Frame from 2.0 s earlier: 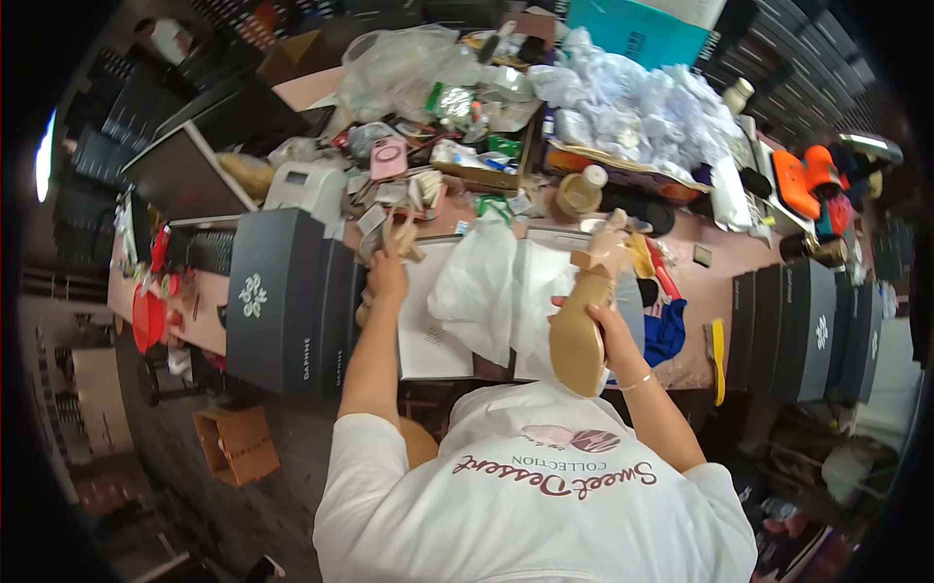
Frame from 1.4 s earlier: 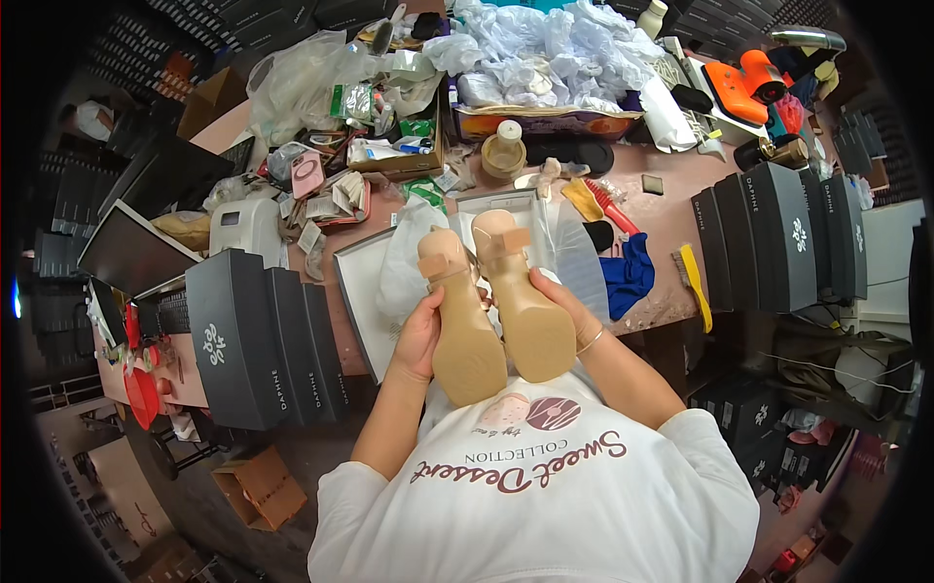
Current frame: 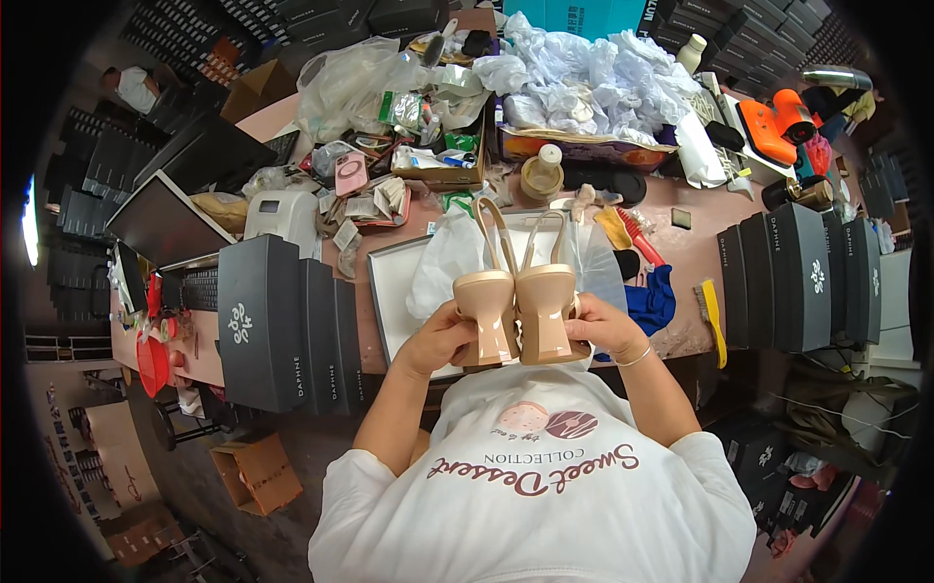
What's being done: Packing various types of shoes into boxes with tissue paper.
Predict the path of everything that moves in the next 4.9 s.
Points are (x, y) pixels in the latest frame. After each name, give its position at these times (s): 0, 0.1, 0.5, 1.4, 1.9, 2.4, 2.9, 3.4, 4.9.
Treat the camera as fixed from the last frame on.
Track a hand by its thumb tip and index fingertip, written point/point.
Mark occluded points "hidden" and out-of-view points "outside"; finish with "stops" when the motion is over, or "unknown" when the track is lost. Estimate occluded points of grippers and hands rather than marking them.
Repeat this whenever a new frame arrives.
beige heeled sandal: (544, 299) (544, 302) (545, 319) (531, 289) (540, 292) (521, 297) (513, 308) (467, 329) (602, 352)
beige heeled sandal: (486, 303) (484, 307) (489, 324) (451, 277) (454, 287) stops
white shoe dust bag: (562, 301) (562, 301) (562, 301) (562, 301) (562, 301) (562, 301) (562, 301) (562, 301) (498, 266)
left hand: (478, 325)/(495, 306) (477, 330)/(494, 310) (478, 341)/(496, 318) (456, 324)/(483, 310) (453, 329)/(454, 317) (496, 283)/(508, 271) (511, 288)/(497, 256) (446, 312)/(473, 303) (463, 207)/(442, 181)
right hand: (557, 326)/(544, 330) (558, 330)/(550, 337) (556, 344)/(552, 349) (545, 316)/(526, 296) (533, 321)/(548, 294) (532, 358)/(538, 307) (526, 371)/(528, 317) (486, 373)/(488, 319) (601, 409)/(600, 354)

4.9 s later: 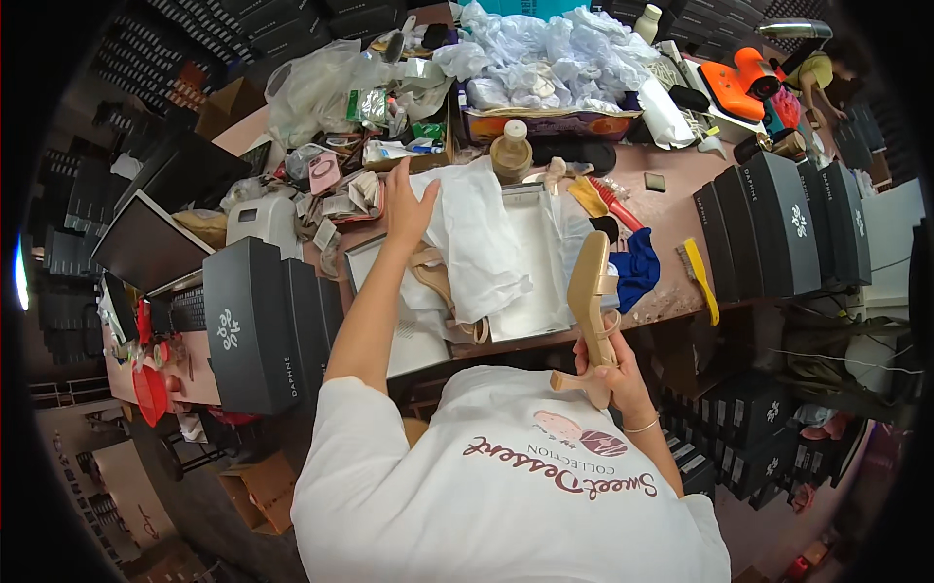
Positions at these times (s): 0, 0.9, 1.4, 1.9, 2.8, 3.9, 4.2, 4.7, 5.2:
beige heeled sandal: (590, 313) (591, 257) (523, 274) (530, 271) (580, 250) hidden hidden hidden hidden
beige heeled sandal: (436, 284) (436, 284) (436, 284) (436, 284) (436, 284) (436, 284) (442, 283) (363, 282) (370, 303)
white shoe dust bag: (474, 240) (475, 229) (459, 195) (511, 203) (575, 239) (511, 244) (499, 264) (510, 260) (522, 265)
left hand: (434, 190)/(411, 167) (414, 259)/(410, 250) (453, 249)/(458, 230) (500, 266)/(516, 236) (592, 329)/(608, 298) (495, 357)/(488, 364) (470, 311)/(461, 313) (403, 294)/(405, 295) (495, 257)/(492, 270)
right hand: (597, 370)/(589, 317) (644, 268)/(593, 275) (538, 277)/(511, 264) (536, 235)/(512, 233) (559, 246)/(556, 223) (517, 259)/(514, 245) (509, 304)/(513, 277) (518, 303)/(521, 272) (529, 304)/(539, 272)

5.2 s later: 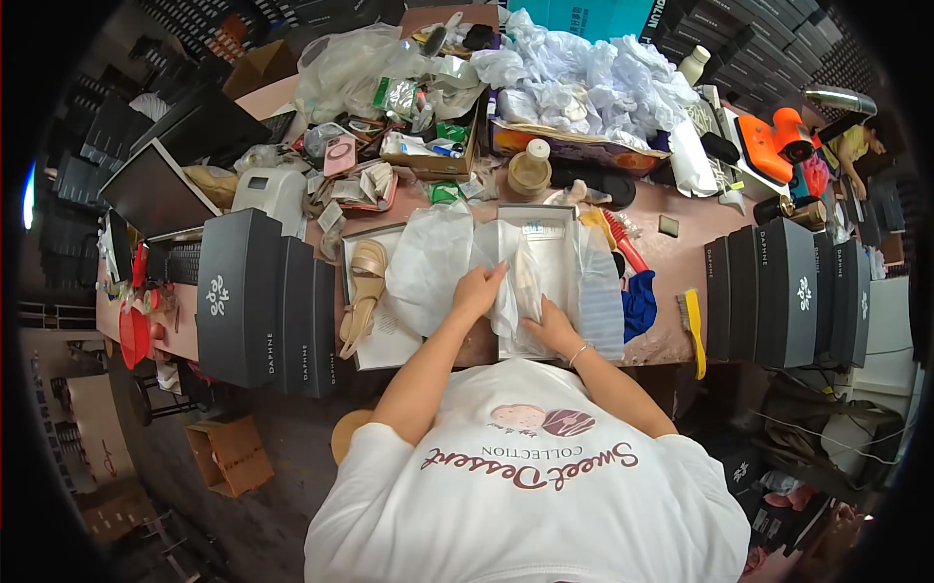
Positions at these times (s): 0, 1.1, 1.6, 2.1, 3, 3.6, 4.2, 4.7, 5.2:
white shoe dust bag: (521, 284) (534, 285) (514, 300) (543, 294) (541, 284) (537, 293) (536, 281) (510, 279) (533, 302)
translucent tissue paper sheet: (595, 291) (515, 290) (517, 290) (512, 280) (522, 283) (602, 286) (497, 280) (504, 281) (530, 278)
left hand: (496, 271)/(490, 283) (428, 315)/(421, 298) (408, 317)/(418, 311) (453, 274)/(444, 257) (393, 319)/(416, 320) (534, 308)/(516, 284) (374, 268)/(379, 279) (406, 255)/(426, 250) (388, 265)/(402, 269)
right hand: (520, 323)/(537, 294) (522, 306)/(526, 289) (511, 322)/(520, 297) (578, 294)/(584, 285) (539, 305)/(565, 272) (509, 319)/(508, 296) (538, 310)/(539, 287) (508, 314)/(523, 277) (655, 318)/(653, 307)

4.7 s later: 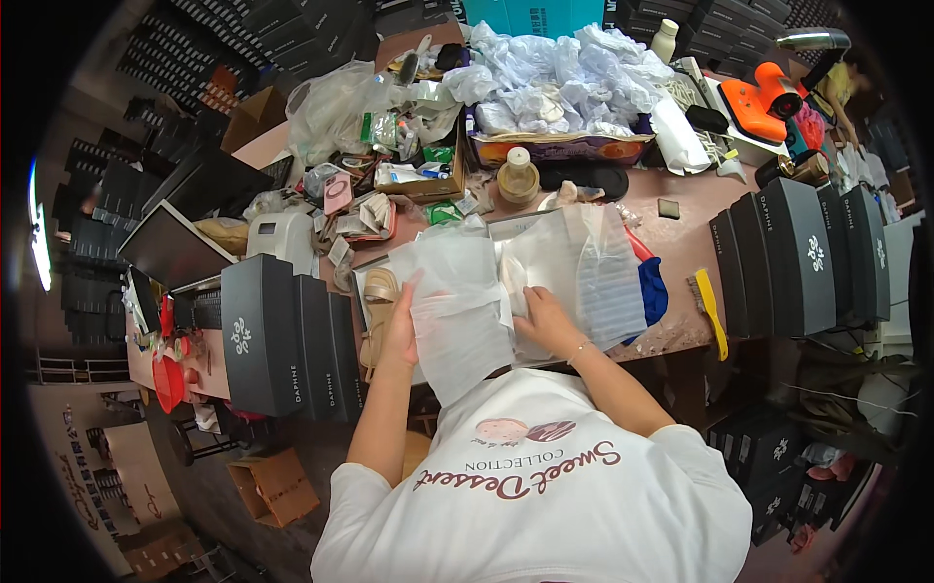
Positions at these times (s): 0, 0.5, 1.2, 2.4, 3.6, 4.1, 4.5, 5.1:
white shoe dust bag: (514, 289) (537, 307) (542, 287) (543, 278) (504, 298) (533, 291) stops
white shoe dust bag: (450, 279) (450, 279) (450, 279) (450, 279) (450, 279) (450, 279) (436, 279) (413, 307)
translucent tissue paper sheet: (504, 291) (529, 285) (533, 288) (606, 278) (606, 278) (593, 276) (597, 261) (597, 261)
left hand: (406, 281)/(426, 273) (393, 293)/(407, 294) (427, 280)/(444, 281) (562, 320)/(535, 270) (441, 267)/(452, 268) (532, 322)/(531, 289) (480, 316)/(477, 289) (425, 350)/(406, 329)
right hand: (518, 322)/(527, 284) (661, 304)/(658, 294) (566, 318)/(573, 283) (526, 319)/(520, 305) (532, 322)/(531, 299) (594, 309)/(595, 283) (533, 312)/(544, 281) (460, 275)/(458, 266)

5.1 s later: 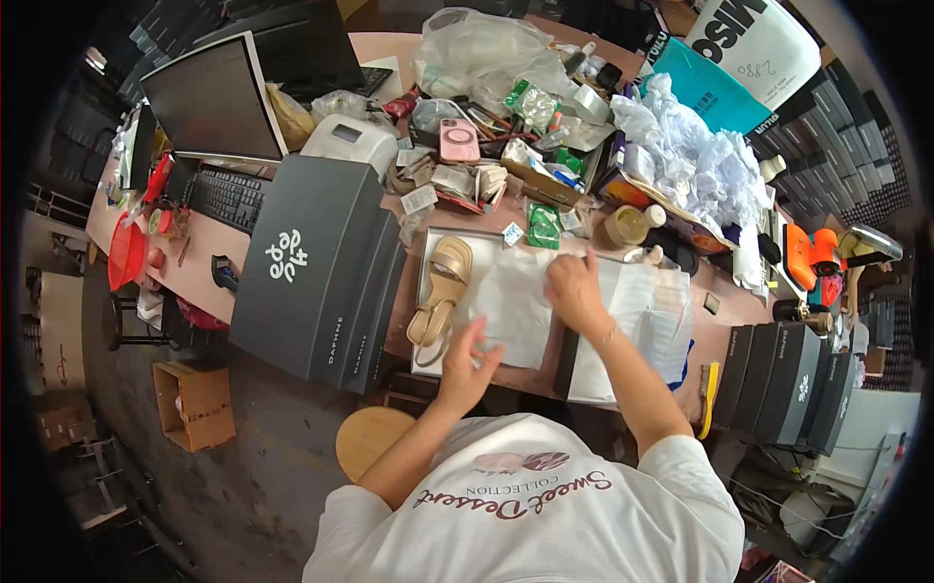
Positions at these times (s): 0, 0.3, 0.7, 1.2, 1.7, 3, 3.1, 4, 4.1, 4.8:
beige heeled sandal: (439, 296) (439, 296) (439, 296) (440, 294) (498, 327) (638, 348) (645, 346) (647, 404) hidden hidden
white shoe dust bag: (511, 303) (528, 362) (523, 458) (401, 467) (430, 407) (682, 282) (684, 283) (736, 336) (722, 342) (695, 327)
left hand: (501, 350)/(483, 319) (515, 354)/(502, 317) (514, 441)/(511, 410) (399, 440)/(397, 429) (363, 377)/(365, 357) (597, 288)/(600, 272) (596, 267)/(597, 255) (646, 384)/(672, 379) (640, 398)/(666, 396) (598, 340)/(582, 303)
right hand: (548, 286)/(552, 276) (521, 392)/(531, 386) (511, 496)/(512, 485) (418, 296)/(467, 261) (499, 362)/(496, 306) (653, 337)/(620, 311) (660, 336)/(635, 320) (679, 347)/(677, 318) (671, 346)/(665, 318) (604, 340)/(618, 307)

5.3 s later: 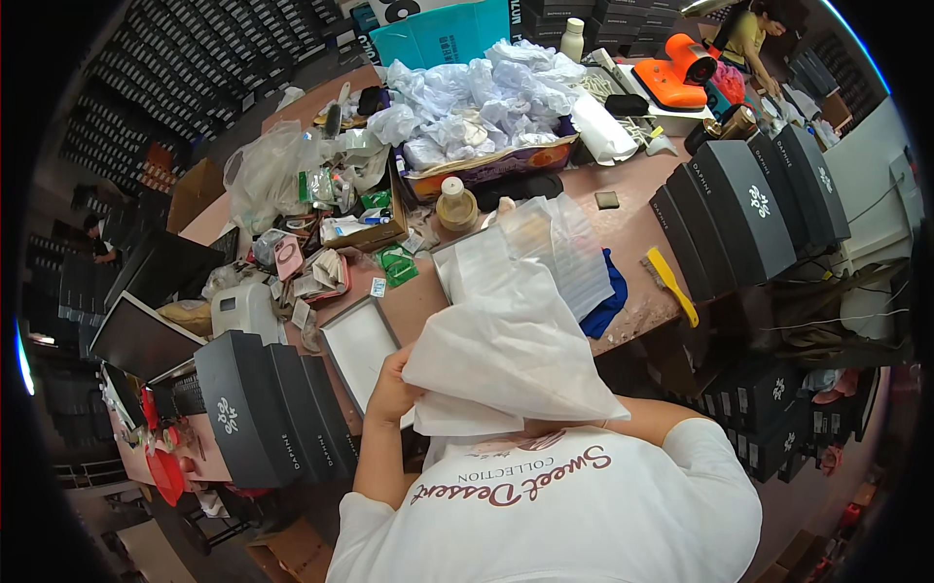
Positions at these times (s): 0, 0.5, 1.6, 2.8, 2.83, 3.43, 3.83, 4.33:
white shoe dust bag: (508, 354) (451, 360) (497, 287) hidden hidden hidden hidden hidden
translucent tissue paper sheet: (559, 255) (559, 255) (548, 256) (455, 272) (455, 272) hidden hidden hidden
gray shoebox base with white interior: (482, 270) (482, 270) (482, 270) (482, 270) (482, 270) (500, 319) (471, 391) (500, 437)
gray shoebox lid with white logo: (365, 354) (365, 354) (365, 354) (515, 264) (525, 263) (489, 307) (467, 317) (478, 342)
left hand: (436, 376)/(437, 346) (401, 370)/(410, 340) (514, 284)/(493, 275) (481, 333)/(468, 304) (490, 330)/(478, 306) (472, 350)/(470, 353) (427, 344)/(464, 348) (434, 369)/(465, 372)
right hand: (501, 419)/(479, 401) (520, 405)/(504, 371) (552, 321)/(552, 305) (562, 260)/(536, 267) (563, 262)/(543, 266) (510, 307)/(519, 293) (536, 311)/(516, 309) (550, 346)/(525, 337)

